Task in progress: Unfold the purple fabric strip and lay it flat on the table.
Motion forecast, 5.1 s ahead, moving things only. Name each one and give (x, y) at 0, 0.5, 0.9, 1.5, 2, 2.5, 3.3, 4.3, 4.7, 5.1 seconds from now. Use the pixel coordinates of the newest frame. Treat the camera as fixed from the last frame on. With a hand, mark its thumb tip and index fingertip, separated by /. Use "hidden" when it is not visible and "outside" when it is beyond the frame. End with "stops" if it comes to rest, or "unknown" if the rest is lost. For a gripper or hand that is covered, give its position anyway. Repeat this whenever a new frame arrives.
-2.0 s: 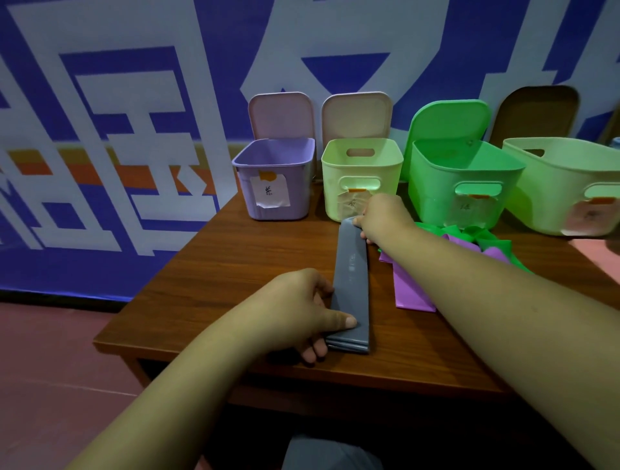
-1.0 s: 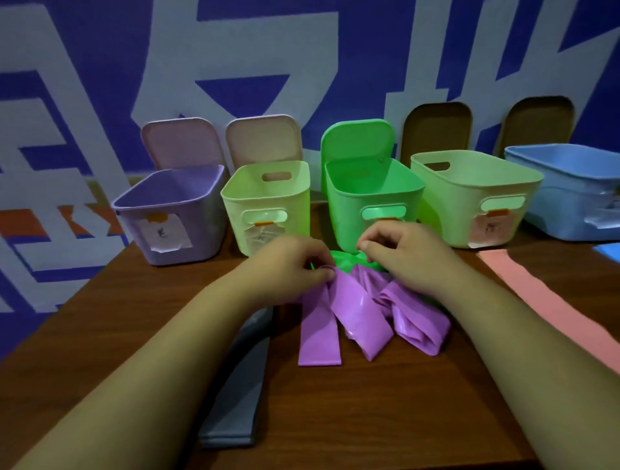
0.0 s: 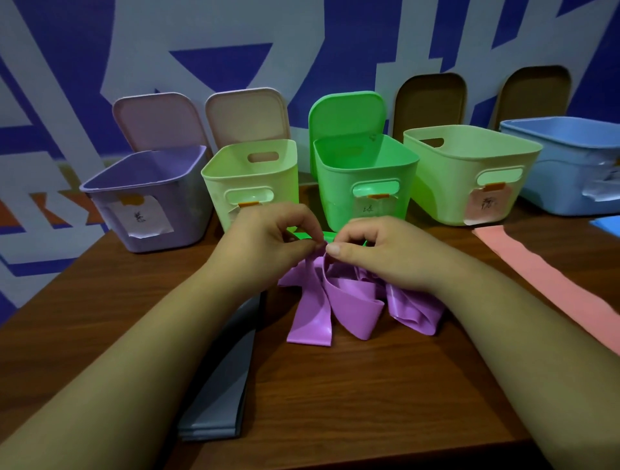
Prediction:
purple fabric strip: (347, 296) (349, 298) (349, 298) (348, 300) (360, 252) (320, 182) (341, 252) (326, 163) (286, 139) (222, 132)
left hand: (319, 246)/(317, 240) (317, 247)/(321, 241) (315, 251)/(319, 246) (317, 258)/(322, 251) (305, 228)/(313, 227) (214, 166)/(212, 156) (312, 254)/(336, 239) (287, 55)/(299, 26) outside (209, 118)/(229, 131)
right hand: (327, 245)/(330, 259) (329, 243)/(340, 268) (327, 245)/(335, 269) (335, 252)/(332, 269) (366, 214)/(364, 228) (425, 181)/(421, 205) (396, 200)/(392, 218) (360, 146)/(347, 154) outside outside

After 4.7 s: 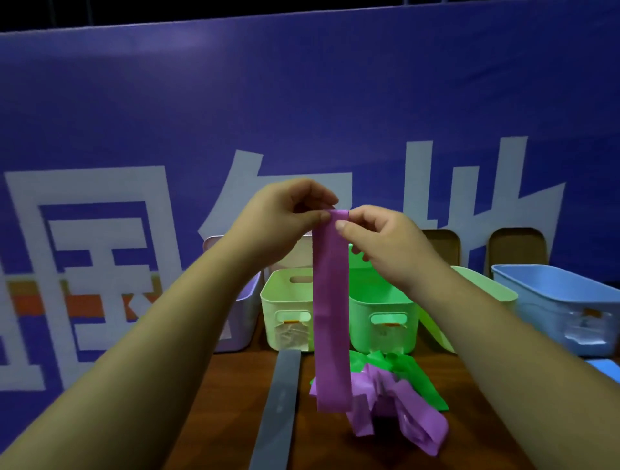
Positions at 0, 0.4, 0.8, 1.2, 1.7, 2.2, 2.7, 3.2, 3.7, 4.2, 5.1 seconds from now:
purple fabric strip: (331, 310) (300, 303) (254, 321) (187, 383) (177, 425) stops
purple fabric strip: (363, 402) (363, 402) (363, 402) (363, 402) (363, 402) (363, 402) (363, 402) (348, 409) (351, 388) (353, 371) (373, 321)
left hand: (321, 217)/(330, 203) (289, 287)/(297, 291) (247, 387)/(256, 381) (152, 456)/(134, 428) outside/(125, 446) (158, 444)/(148, 456) (324, 377)/(323, 376) (360, 426)/(349, 393) (337, 368)/(340, 371) (349, 342)/(352, 339) (353, 305)/(362, 307)
right hand: (340, 220)/(335, 228) (305, 216)/(299, 219) (275, 229)/(273, 231) (223, 302)/(226, 304) (213, 355)/(217, 360) (235, 348)/(233, 361) (342, 342)/(340, 347) (364, 371)/(365, 373) (358, 369)/(360, 369) (367, 357)/(360, 344) (401, 315)/(396, 317)

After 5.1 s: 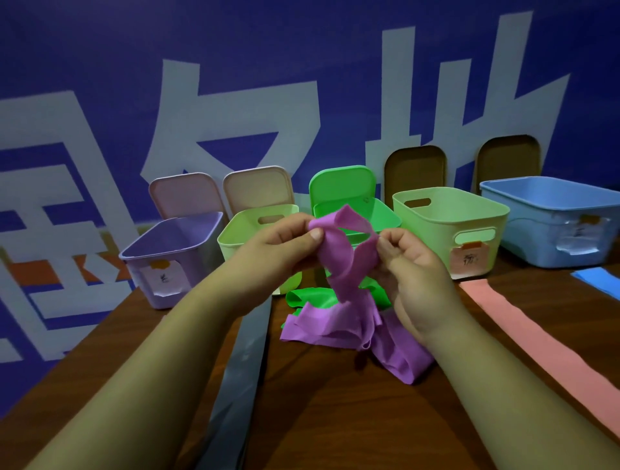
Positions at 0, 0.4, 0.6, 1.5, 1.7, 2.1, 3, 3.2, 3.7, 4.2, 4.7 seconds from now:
purple fabric strip: (346, 254) (342, 259) (333, 259) (320, 296) (316, 316) (338, 326) (337, 314) (323, 294) (288, 263) (261, 259) (237, 249)
left hand: (316, 237)/(329, 238) (320, 225)/(325, 227) (300, 219)/(307, 219) (291, 252)/(302, 245) (289, 276)/(294, 275) (328, 321)/(327, 303) (331, 255)/(320, 243) (314, 211)/(303, 201) (286, 118)/(268, 117) (237, 112)/(238, 118) (218, 146)/(229, 157)
right hand: (376, 243)/(370, 246) (381, 253)/(383, 256) (377, 254)/(377, 258) (361, 267)/(364, 285) (353, 272)/(359, 296) (351, 266)/(348, 284) (351, 268)/(340, 284) (355, 249)/(339, 268) (313, 144)/(297, 148) (272, 144)/(259, 138) (247, 128)/(239, 134)

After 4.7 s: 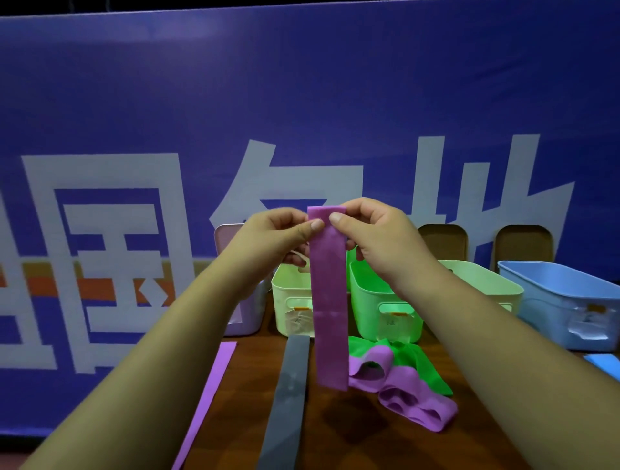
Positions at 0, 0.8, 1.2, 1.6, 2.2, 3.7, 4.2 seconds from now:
purple fabric strip: (329, 296) (313, 307) (268, 333) (199, 377) (195, 404) stops
left hand: (318, 224)/(319, 230) (300, 341)/(305, 351) (227, 399)/(238, 383) (150, 442)/(147, 417) (153, 457)/(153, 430) (357, 355)/(355, 346) (359, 375)/(359, 360)
right hand: (338, 215)/(332, 218) (336, 215)/(332, 216) (303, 255)/(302, 257) (239, 309)/(242, 312) (227, 337)/(232, 335) (377, 330)/(375, 335) (376, 334)/(379, 352)

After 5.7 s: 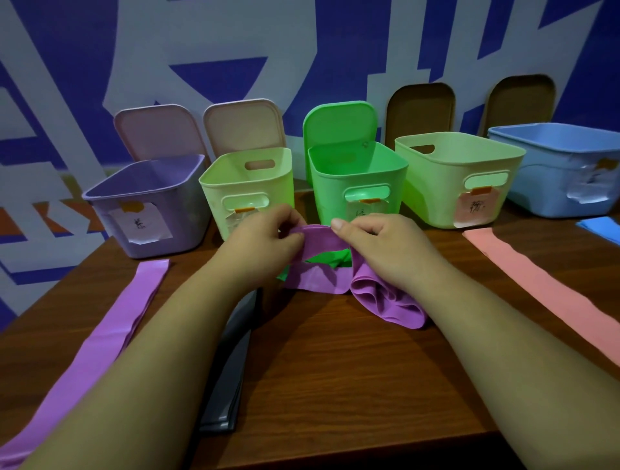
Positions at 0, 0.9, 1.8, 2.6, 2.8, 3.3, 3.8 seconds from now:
purple fabric strip: (322, 257) (335, 247) (329, 241) (317, 225) (324, 222) (301, 263) (316, 253)
left hand: (299, 235)/(304, 233) (313, 212)/(298, 223) (310, 240)/(313, 229) (270, 165)/(284, 181) (292, 175)/(290, 194) (277, 229)/(258, 232) (295, 212)/(297, 185)
right hand: (333, 219)/(343, 251) (345, 215)/(338, 217) (348, 217)/(340, 225) (368, 194)/(362, 203) (389, 186)/(388, 190) (340, 224)/(334, 218) (340, 223)/(336, 225)

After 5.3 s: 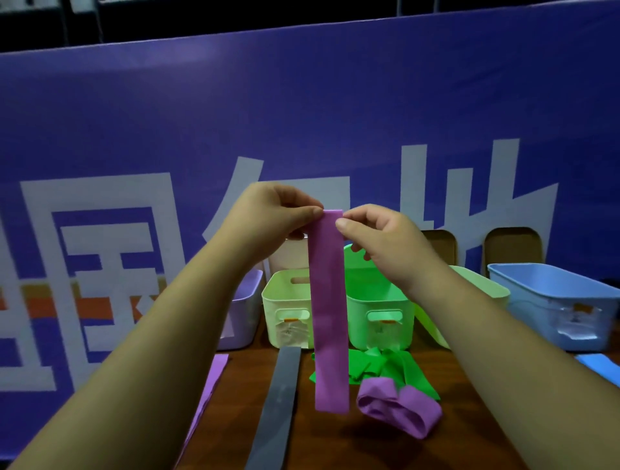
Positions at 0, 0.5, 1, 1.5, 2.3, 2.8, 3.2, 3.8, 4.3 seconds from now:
purple fabric strip: (329, 310) (293, 310) (232, 310) (213, 335) (178, 396) (173, 416) (176, 420) (185, 409) (185, 409)
left hand: (317, 210)/(321, 209) (275, 232)/(282, 234) (234, 359)/(243, 357) (218, 401)/(220, 384) (148, 460)/(145, 440) (146, 469)/(140, 453) (145, 453)/(137, 451) (263, 384)/(261, 392) (381, 406)/(380, 376)
right hand: (342, 219)/(338, 220) (299, 221)/(294, 223) (255, 225)/(250, 227) (244, 246)/(241, 246) (228, 319)/(224, 334) (218, 345)/(220, 358) (221, 351)/(229, 361) (280, 339)/(281, 345) (400, 351)/(398, 356)

